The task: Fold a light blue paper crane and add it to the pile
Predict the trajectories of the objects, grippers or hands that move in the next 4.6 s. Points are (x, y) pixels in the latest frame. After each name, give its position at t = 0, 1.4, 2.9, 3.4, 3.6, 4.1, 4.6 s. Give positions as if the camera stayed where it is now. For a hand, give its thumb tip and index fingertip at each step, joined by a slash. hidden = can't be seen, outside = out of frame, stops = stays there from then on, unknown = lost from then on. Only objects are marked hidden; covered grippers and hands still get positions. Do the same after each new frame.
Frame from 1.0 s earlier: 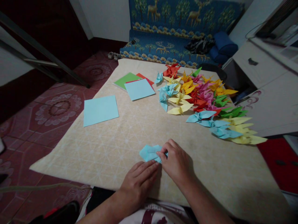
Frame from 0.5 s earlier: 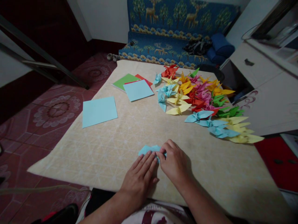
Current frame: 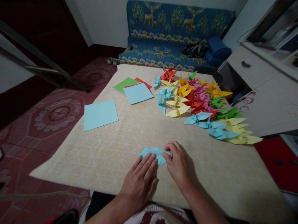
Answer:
partly folded light blue paper crane: (155, 155) (159, 112) (162, 124) (162, 123) (162, 123) (159, 123) (158, 126)
left hand: (153, 178)/(158, 160) (159, 111)/(161, 115) (165, 119)/(162, 122) (158, 115)/(157, 125) (160, 116)/(159, 123) (161, 115)/(159, 121) (158, 116)/(155, 120)
right hand: (165, 152)/(165, 152) (158, 117)/(159, 118) (168, 114)/(168, 123) (168, 114)/(168, 122) (168, 114)/(168, 122) (164, 115)/(167, 124) (159, 118)/(161, 123)

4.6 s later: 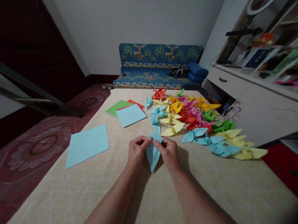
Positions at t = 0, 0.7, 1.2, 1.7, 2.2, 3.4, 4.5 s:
partly folded light blue paper crane: (154, 150) (159, 144) (156, 141) (156, 141) (158, 146) (151, 137) (155, 144)
left hand: (152, 138)/(150, 144) (163, 149)/(156, 151) (160, 142)/(157, 143) (159, 143)/(154, 141) (161, 148)/(156, 147) (153, 139)/(150, 136) (150, 141)/(153, 137)
right hand: (154, 140)/(156, 146) (162, 136)/(162, 142) (158, 138)/(159, 143) (162, 136)/(164, 145) (156, 139)/(160, 142) (155, 142)/(158, 133) (161, 137)/(161, 141)

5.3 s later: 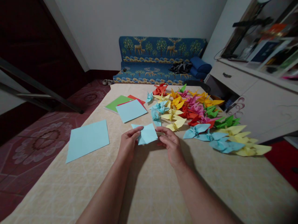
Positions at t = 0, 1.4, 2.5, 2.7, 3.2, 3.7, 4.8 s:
partly folded light blue paper crane: (147, 134) (154, 139) (158, 140) (157, 140) (159, 145) (159, 144) (157, 142)
left hand: (143, 132)/(143, 128) (151, 136)/(153, 131) (155, 139)/(155, 132) (155, 139)/(156, 132) (157, 140)/(159, 133) (159, 140)/(157, 136) (157, 139)/(153, 138)
right hand: (160, 137)/(157, 129) (158, 141)/(152, 135) (158, 138)/(158, 136) stops

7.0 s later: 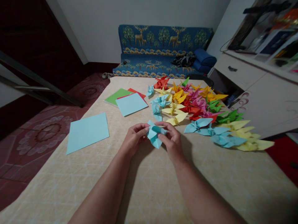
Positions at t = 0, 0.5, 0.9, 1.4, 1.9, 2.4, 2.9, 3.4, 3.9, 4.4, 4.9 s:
partly folded light blue paper crane: (156, 134) (159, 138) (159, 138) (160, 137) (160, 137) (160, 137) (159, 137) (160, 136) (161, 138) stops
left hand: (151, 128)/(150, 129) (155, 132)/(155, 130) (157, 134)/(158, 130) (156, 131)/(159, 130) (158, 134)/(161, 129) (161, 135)/(161, 130) (158, 132)/(158, 127) (158, 130)/(159, 127) (160, 132)/(160, 129) (160, 134)/(160, 130) (163, 135)/(162, 132)
right hand: (159, 134)/(157, 124) (158, 135)/(155, 129) (158, 135)/(156, 130) (156, 133)/(156, 130) (157, 134)/(157, 130) (159, 136)/(157, 130) (159, 131)/(157, 129) (160, 130)/(159, 129) (161, 134)/(159, 131) stops

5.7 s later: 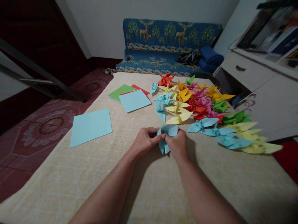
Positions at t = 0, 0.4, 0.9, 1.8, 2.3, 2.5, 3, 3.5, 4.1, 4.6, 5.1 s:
partly folded light blue paper crane: (166, 137) (163, 138) (164, 136) (165, 135) (166, 137) (167, 138) (168, 139) (167, 142) (155, 119) (160, 121) (162, 122)
left hand: (167, 135)/(167, 131) (164, 132)/(165, 129) (163, 133)/(165, 129) (164, 132)/(166, 135) (164, 133)/(166, 136) (164, 132)/(166, 137) (165, 132)/(162, 142) (166, 133)/(166, 140) (153, 123)/(153, 122) (157, 126)/(151, 125) (158, 128)/(151, 126)
right hand: (164, 133)/(164, 129) (162, 133)/(162, 131) (164, 130)/(165, 131) (167, 127)/(167, 126) (171, 124)/(168, 124) (164, 128)/(165, 126) (162, 130)/(164, 130) (167, 126)/(164, 128) (175, 124)/(174, 124) (160, 128)/(164, 127) (161, 126)/(165, 127)

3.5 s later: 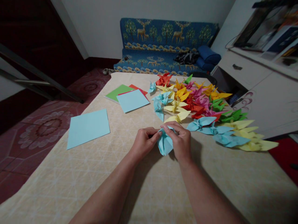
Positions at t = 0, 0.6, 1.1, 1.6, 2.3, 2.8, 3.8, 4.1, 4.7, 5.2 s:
partly folded light blue paper crane: (165, 141) (153, 119) (157, 121) (160, 122) (156, 121) (156, 122) (154, 123) (154, 125) (157, 137) (154, 131)
left hand: (164, 133)/(164, 140) (151, 123)/(150, 122) (155, 125)/(149, 125) (156, 128)/(149, 126) (152, 127)/(147, 127) (153, 128)/(147, 127) (153, 124)/(150, 124) (152, 124)/(150, 127) (160, 132)/(159, 130) (158, 127)/(157, 127)
right hand: (165, 126)/(161, 127) (173, 123)/(172, 123) (158, 128)/(161, 127) (159, 126)/(163, 127) (158, 130)/(158, 134) (159, 130)/(161, 134) (155, 133)/(161, 136) (167, 125)/(165, 123) (160, 130)/(161, 131) (166, 126)/(164, 125)

